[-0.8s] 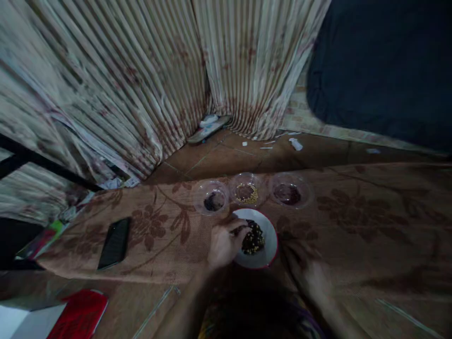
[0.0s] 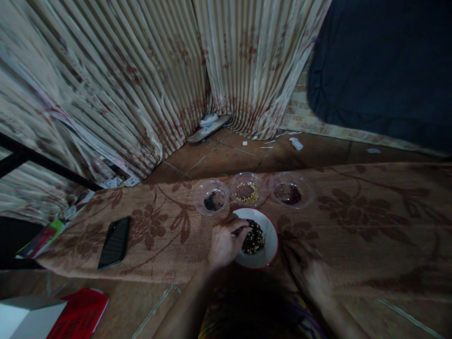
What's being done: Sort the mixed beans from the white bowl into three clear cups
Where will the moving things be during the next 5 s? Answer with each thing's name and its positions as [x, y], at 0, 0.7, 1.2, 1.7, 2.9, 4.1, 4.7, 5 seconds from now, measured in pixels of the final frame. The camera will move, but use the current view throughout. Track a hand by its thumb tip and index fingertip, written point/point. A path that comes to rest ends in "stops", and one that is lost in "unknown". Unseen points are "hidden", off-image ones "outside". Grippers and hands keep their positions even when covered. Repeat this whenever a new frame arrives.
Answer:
metal tweezers: [240, 229] [215, 220] [195, 212] [223, 231] [224, 236] [199, 210] [228, 227] [228, 226]
left hand: [249, 228]/[251, 228] [227, 217]/[229, 216] [201, 210]/[203, 209] [232, 234]/[236, 233] [230, 235]/[234, 238] [203, 208]/[204, 207] [232, 228]/[234, 228] [234, 228]/[236, 230]

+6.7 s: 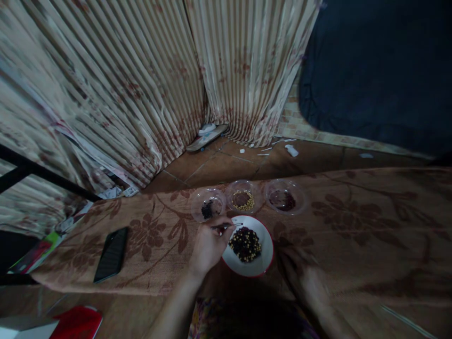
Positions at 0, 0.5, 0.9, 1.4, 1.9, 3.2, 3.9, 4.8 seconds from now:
metal tweezers: [230, 225] [272, 191] [230, 216] [224, 233] [224, 233] [225, 231] [268, 199] [229, 233]
left hand: [234, 227]/[236, 231] [276, 191]/[277, 193] [239, 217]/[239, 217] [230, 234]/[233, 234] [230, 234]/[232, 236] [231, 232]/[233, 235] [275, 201]/[276, 202] [234, 234]/[237, 233]

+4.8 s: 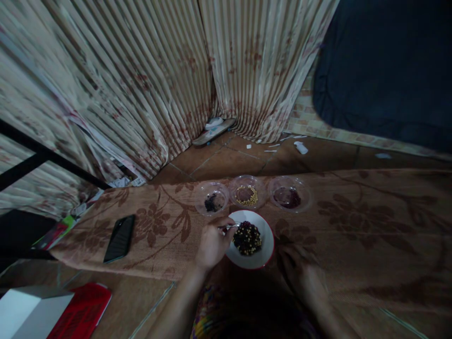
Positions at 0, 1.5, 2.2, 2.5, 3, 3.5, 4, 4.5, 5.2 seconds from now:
metal tweezers: [230, 226] [233, 225] [280, 188] [239, 204] [230, 222] [232, 223] [232, 227] [230, 226] [268, 189]
left hand: [235, 227]/[238, 227] [237, 227]/[239, 228] [285, 189]/[287, 190] [250, 206]/[251, 208] [235, 223]/[238, 224] [237, 224]/[239, 226] [238, 227]/[240, 228] [236, 225]/[238, 226] [277, 191]/[277, 193]

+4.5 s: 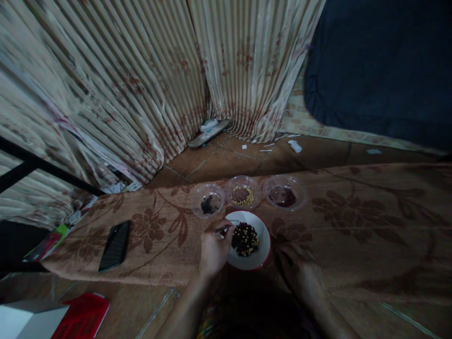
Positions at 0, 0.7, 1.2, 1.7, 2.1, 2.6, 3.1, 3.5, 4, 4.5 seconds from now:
metal tweezers: [226, 228] [263, 189] [227, 223] [230, 225] [231, 225] [230, 225] [230, 224] [230, 224] [230, 222] [266, 183]
left hand: [232, 227]/[234, 228] [271, 191]/[271, 193] [233, 223]/[235, 224] [236, 226]/[237, 227] [237, 224]/[240, 225] [237, 226]/[239, 227] [237, 225]/[240, 227] [236, 224]/[239, 227] [235, 222]/[238, 225] [274, 187]/[277, 189]

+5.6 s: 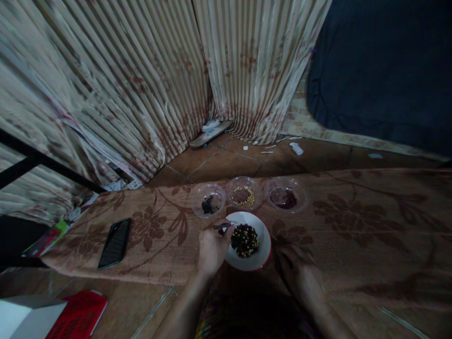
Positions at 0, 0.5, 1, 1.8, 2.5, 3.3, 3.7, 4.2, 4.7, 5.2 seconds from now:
metal tweezers: [225, 226] [227, 229] [232, 230] [233, 232] [234, 236] [236, 238] [236, 240] [233, 235] [270, 191] [228, 224]
left hand: [232, 226]/[233, 226] [235, 228]/[236, 228] [237, 230]/[236, 230] [235, 231]/[238, 231] [238, 234]/[240, 233] [239, 235]/[241, 237] [239, 236]/[242, 238] [238, 232]/[242, 234] [278, 191]/[279, 191] [237, 224]/[238, 225]

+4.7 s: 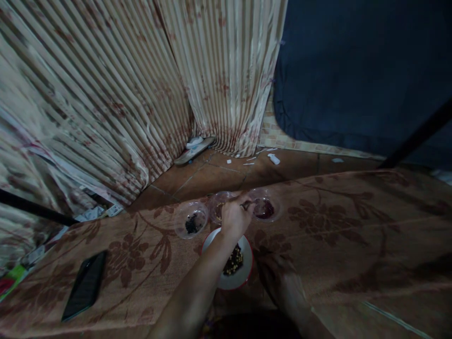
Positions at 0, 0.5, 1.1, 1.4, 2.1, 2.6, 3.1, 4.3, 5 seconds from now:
metal tweezers: [246, 204] [209, 243] [215, 245] [217, 244] [215, 245] [213, 241] [243, 202] [217, 245] [217, 245]
left hand: [252, 204]/[254, 203] [218, 242]/[219, 243] [221, 245]/[223, 247] [222, 245]/[223, 246] [221, 244]/[223, 246] [220, 240]/[223, 242] [250, 203]/[251, 204] [222, 245]/[224, 247] [223, 245]/[225, 248]

